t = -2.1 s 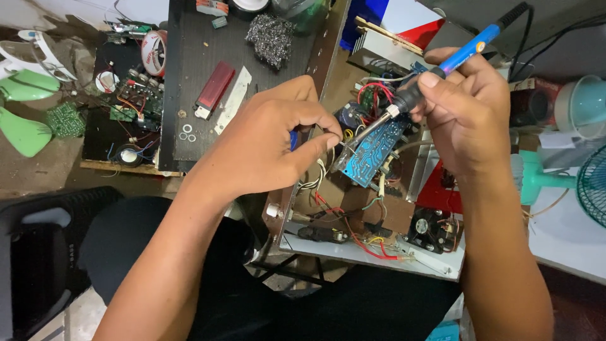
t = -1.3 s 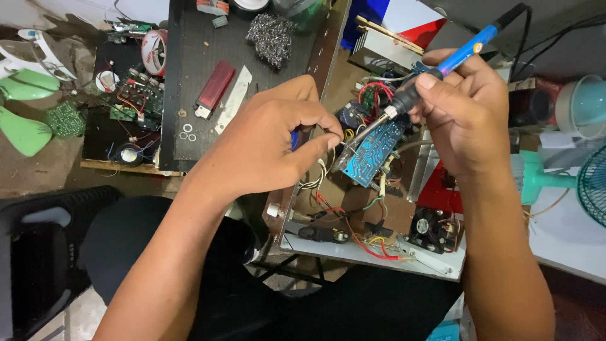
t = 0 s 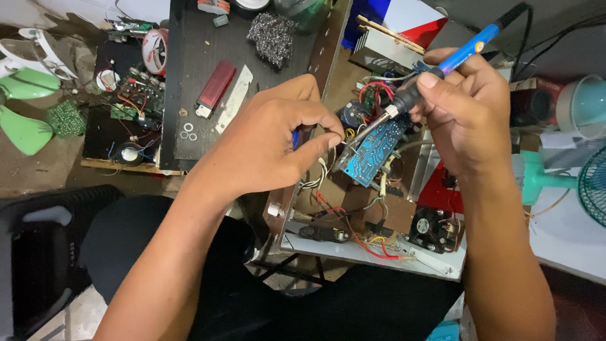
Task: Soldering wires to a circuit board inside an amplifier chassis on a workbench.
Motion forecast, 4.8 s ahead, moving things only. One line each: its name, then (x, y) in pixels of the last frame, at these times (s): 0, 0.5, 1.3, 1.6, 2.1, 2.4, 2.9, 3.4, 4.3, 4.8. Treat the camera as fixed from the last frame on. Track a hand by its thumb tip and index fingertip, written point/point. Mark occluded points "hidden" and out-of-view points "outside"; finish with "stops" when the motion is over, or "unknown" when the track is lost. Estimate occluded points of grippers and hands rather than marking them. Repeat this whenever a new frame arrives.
blue soldering iron: (434, 74) (432, 74) (432, 74) (444, 76) (514, 92) (560, 140) (472, 102) (411, 96) (415, 98) (418, 97)
blue spool of solder wire: (294, 138) (295, 139) (296, 138) (291, 135) (283, 121) (338, 128) (214, 97) (215, 110) stops
left hand: (336, 139)/(341, 141) (336, 139)/(340, 141) (336, 138)/(340, 140) (337, 133)/(343, 135) (344, 109)/(344, 104) (399, 112)/(400, 100) (270, 67)/(261, 58) (259, 75)/(262, 70) (268, 70)/(268, 65) (263, 67)/(264, 61)
right hand: (422, 82)/(427, 63) (422, 83)/(425, 63) (421, 83)/(424, 63) (434, 81)/(442, 59) (521, 88)/(528, 72) (576, 141)/(574, 121) (456, 103)/(459, 76) (400, 101)/(398, 78) (402, 104)/(399, 80) (404, 101)/(402, 76)

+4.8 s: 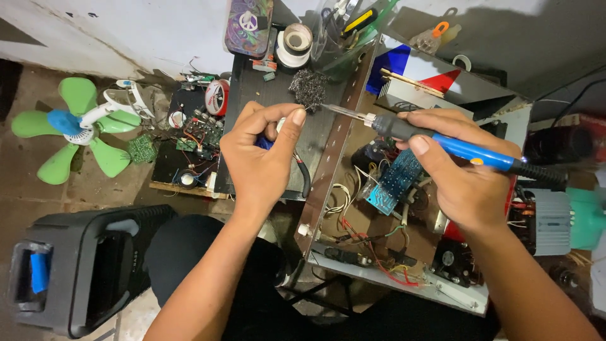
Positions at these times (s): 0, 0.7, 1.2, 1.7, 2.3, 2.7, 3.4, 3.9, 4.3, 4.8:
blue soldering iron: (424, 136) (426, 136) (426, 137) (426, 136) (425, 136) (425, 135) (456, 122) (507, 138) (479, 139) (457, 134)
blue spool of solder wire: (264, 142) (267, 142) (267, 143) (268, 142) (268, 143) (268, 143) (264, 143) (303, 164) (322, 166) (328, 172)
left hand: (300, 114)/(300, 109) (303, 115)/(303, 111) (303, 116)/(304, 111) (304, 117)/(305, 111) (303, 118)/(305, 111) (303, 117)/(305, 111) (298, 116)/(300, 113) (348, 159)/(350, 158) (360, 165)/(363, 169) (363, 171)/(362, 176)
right hand: (412, 140)/(410, 119) (413, 138)/(409, 119) (415, 138)/(408, 120) (417, 138)/(410, 120) (416, 138)/(411, 120) (417, 138)/(412, 121) (456, 116)/(451, 109) (518, 122)/(497, 133) (476, 122)/(474, 151) (454, 116)/(452, 138)

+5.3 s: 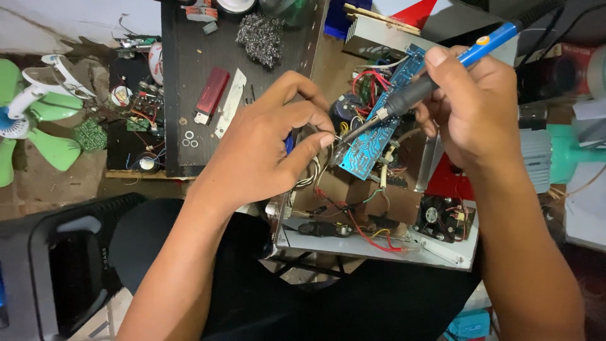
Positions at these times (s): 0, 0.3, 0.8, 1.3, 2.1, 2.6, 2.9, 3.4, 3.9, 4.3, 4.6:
right hand: (430, 54)/(427, 79) (431, 54)/(430, 82) (430, 54)/(429, 92) (430, 54)/(428, 86) stops

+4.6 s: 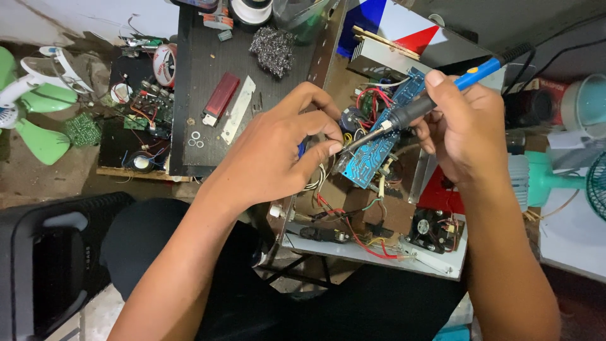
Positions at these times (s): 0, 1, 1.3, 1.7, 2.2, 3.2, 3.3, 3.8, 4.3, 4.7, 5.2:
right hand: (429, 78)/(425, 105) (430, 77)/(426, 103) (429, 77)/(427, 102) (428, 77)/(426, 102) (428, 78)/(427, 105) (427, 78)/(426, 111) (427, 79)/(427, 110) (426, 79)/(424, 106) (427, 78)/(425, 107) (429, 80)/(437, 109) (429, 80)/(428, 104)

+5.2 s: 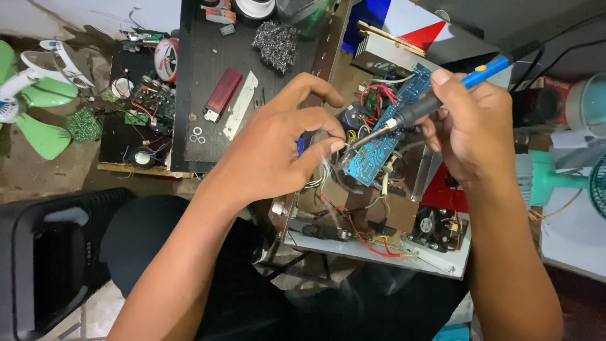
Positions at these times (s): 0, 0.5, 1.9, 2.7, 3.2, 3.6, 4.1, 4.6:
blue soldering iron: (438, 95) (437, 95) (445, 94) (549, 83) (574, 86) (566, 92) (573, 89) (550, 88)
blue spool of solder wire: (301, 145) (305, 145) (303, 145) (225, 96) (215, 110) hidden hidden hidden
left hand: (338, 142)/(338, 144) (342, 144)/(339, 145) (341, 143)/(339, 146) (277, 82)/(278, 83) (268, 101)/(275, 103) (188, 36)/(190, 40) (214, 63)/(198, 47) (218, 66)/(183, 28)
right hand: (435, 77)/(434, 101) (433, 75)/(433, 102) (444, 73)/(447, 100) (573, 51)/(539, 76) (604, 58)/(546, 80) (593, 74)/(539, 91) (599, 77)/(549, 89) (588, 89)/(542, 75)

